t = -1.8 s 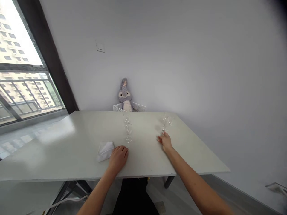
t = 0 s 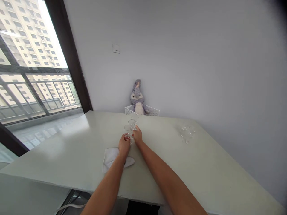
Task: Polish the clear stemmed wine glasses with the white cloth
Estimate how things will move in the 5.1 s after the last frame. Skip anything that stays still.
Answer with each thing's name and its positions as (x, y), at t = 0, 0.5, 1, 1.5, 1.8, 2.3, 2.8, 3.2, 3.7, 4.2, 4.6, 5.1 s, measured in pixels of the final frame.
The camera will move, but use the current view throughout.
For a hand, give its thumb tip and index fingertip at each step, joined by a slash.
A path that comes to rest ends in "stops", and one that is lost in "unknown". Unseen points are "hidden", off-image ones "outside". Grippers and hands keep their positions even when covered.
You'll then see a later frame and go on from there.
clear stemmed wine glass: (189, 133) (189, 133) (189, 133) (189, 132) (178, 130) (153, 130) (145, 129) (143, 131) (137, 127) (137, 126) (138, 134) (129, 147)
clear stemmed wine glass: (184, 131) (184, 131) (184, 131) (185, 130) (173, 128) (149, 126) (138, 127) (137, 130) (131, 135) (124, 140) stops
left hand: (129, 139)/(128, 134) (128, 139)/(128, 133) (122, 138)/(118, 131) (121, 138)/(117, 133) (121, 138)/(117, 133) (121, 139)/(117, 134) (121, 139)/(118, 134) (125, 140)/(123, 134) (116, 138)/(115, 137) (111, 138)/(113, 138) (111, 139)/(112, 139) (112, 152)/(112, 149)
right hand: (134, 131)/(135, 125) (133, 131)/(134, 126) (185, 145)/(188, 141) (182, 135)/(187, 128) (170, 133)/(174, 126) (147, 135)/(150, 126) (140, 136)/(141, 127) (140, 141)/(139, 136) (130, 148)/(130, 148) (137, 136)/(139, 129) (137, 144)/(136, 143) (131, 158)/(129, 155)

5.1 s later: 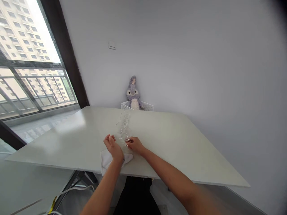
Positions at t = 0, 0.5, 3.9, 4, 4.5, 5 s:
white cloth: (109, 159) (108, 155) (176, 137) (174, 140) (174, 144) (173, 145)
clear stemmed wine glass: (124, 135) (118, 137) stops
left hand: (110, 138)/(110, 136) (109, 167)/(107, 160) unknown
right hand: (127, 144)/(125, 142) (117, 164)/(112, 160) (181, 146)/(176, 139) (179, 149)/(174, 141) (179, 146)/(176, 144) (178, 147)/(177, 143)

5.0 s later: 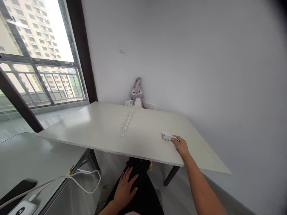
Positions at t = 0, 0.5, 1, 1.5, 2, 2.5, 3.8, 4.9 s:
white cloth: (169, 137) (169, 137) (167, 135) (154, 134) (141, 131) (143, 140) (145, 158) (144, 156)
clear stemmed wine glass: (122, 127) (122, 127) (122, 127) (131, 127) (135, 130) (139, 134) (142, 138) (142, 144)
left hand: (132, 186)/(138, 175) (122, 173)/(124, 172) unknown
right hand: (173, 139)/(173, 136) (173, 138)/(173, 139) (175, 127)/(175, 129) (157, 128)/(158, 123) (137, 138)/(135, 132) (142, 145)/(139, 140) (150, 142)/(145, 144) (144, 152)/(142, 151)

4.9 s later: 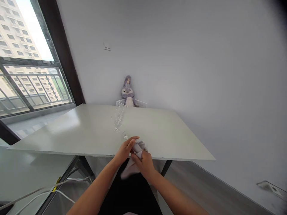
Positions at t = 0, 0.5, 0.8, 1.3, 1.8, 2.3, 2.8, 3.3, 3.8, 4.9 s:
white cloth: (136, 156) (144, 155) (154, 143) (149, 143) (144, 141) (145, 154) (143, 137) (133, 136) (138, 137) (139, 138)
clear stemmed wine glass: (134, 144) (140, 146) (137, 143) (144, 146) (146, 132) (139, 134) (130, 132) (121, 128) (129, 128) (163, 121)
left hand: (134, 141)/(138, 138) (132, 149)/(135, 144) (129, 149)/(131, 147) (136, 150)/(139, 146) (142, 143)/(144, 133) (141, 137)/(137, 125) (134, 133)/(126, 126) (124, 127)/(113, 124) (137, 131)/(124, 122) (121, 137)/(119, 132)
right hand: (135, 152)/(134, 152) (144, 153)/(143, 155) (155, 145)/(151, 138) (143, 136)/(143, 142) (143, 139)/(141, 135) (143, 143)/(140, 147) (140, 144)/(139, 138) (136, 143)/(131, 140) (137, 132)/(137, 128) (162, 125)/(161, 125)

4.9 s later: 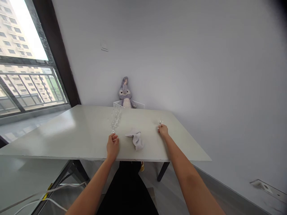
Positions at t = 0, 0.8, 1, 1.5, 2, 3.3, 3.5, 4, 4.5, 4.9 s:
white cloth: (137, 140) (134, 144) (135, 143) (134, 139) (134, 150) (140, 152) (145, 152) (149, 148) (140, 144) (139, 140)
clear stemmed wine glass: (113, 125) (110, 123) (115, 122) (127, 130) (133, 136) (137, 146) (143, 144) (133, 154) (132, 152) (135, 138)
left hand: (118, 139)/(116, 134) (106, 124)/(112, 124) (113, 124)/(115, 125) (128, 133)/(126, 128) (132, 141)/(133, 131) (134, 147)/(137, 140) (132, 149)/(133, 140) (128, 159)/(127, 165) (132, 156)/(132, 156) (132, 148)/(133, 146)
right hand: (160, 127)/(159, 127) (134, 138)/(135, 142) (141, 133)/(142, 138) (133, 140)/(132, 131) (138, 140)/(133, 140) (136, 161)/(134, 157) (144, 151)/(143, 154) (157, 149)/(151, 146) (138, 145)/(136, 147) (146, 143)/(141, 137)

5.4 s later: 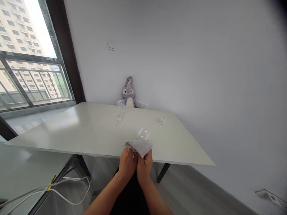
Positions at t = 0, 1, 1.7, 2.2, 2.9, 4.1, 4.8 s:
white cloth: (140, 147) (142, 146) (135, 157) (136, 138) (135, 141) (135, 141) (139, 141)
clear stemmed wine glass: (143, 136) (144, 137) (131, 136) (127, 140) (163, 126) (161, 124) (161, 124)
left hand: (134, 152)/(136, 152) (134, 145)/(132, 136) (135, 141)/(131, 128) (135, 143)/(122, 134) (130, 137)/(127, 129) (117, 129)/(116, 128) (120, 119)/(122, 120)
right hand: (140, 151)/(141, 145) (139, 146)/(136, 146) (137, 151)/(137, 148) (141, 133)/(138, 133) (160, 131)/(160, 134) (154, 129)/(153, 130) (147, 130)/(146, 133)

